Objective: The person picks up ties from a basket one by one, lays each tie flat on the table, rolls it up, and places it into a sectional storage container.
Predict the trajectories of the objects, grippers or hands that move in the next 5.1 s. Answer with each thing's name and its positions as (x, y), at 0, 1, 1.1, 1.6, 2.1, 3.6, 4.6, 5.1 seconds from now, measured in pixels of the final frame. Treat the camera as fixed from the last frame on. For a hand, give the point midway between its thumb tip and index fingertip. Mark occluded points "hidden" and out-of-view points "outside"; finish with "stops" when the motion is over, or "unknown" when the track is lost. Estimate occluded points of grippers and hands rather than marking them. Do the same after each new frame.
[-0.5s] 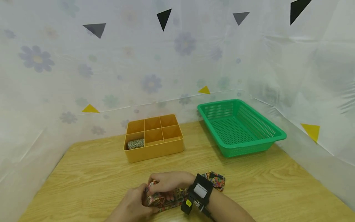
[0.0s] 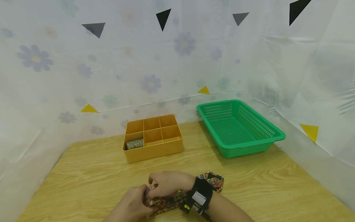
colorful patterned tie: (173, 199) (167, 199) (167, 199) stops

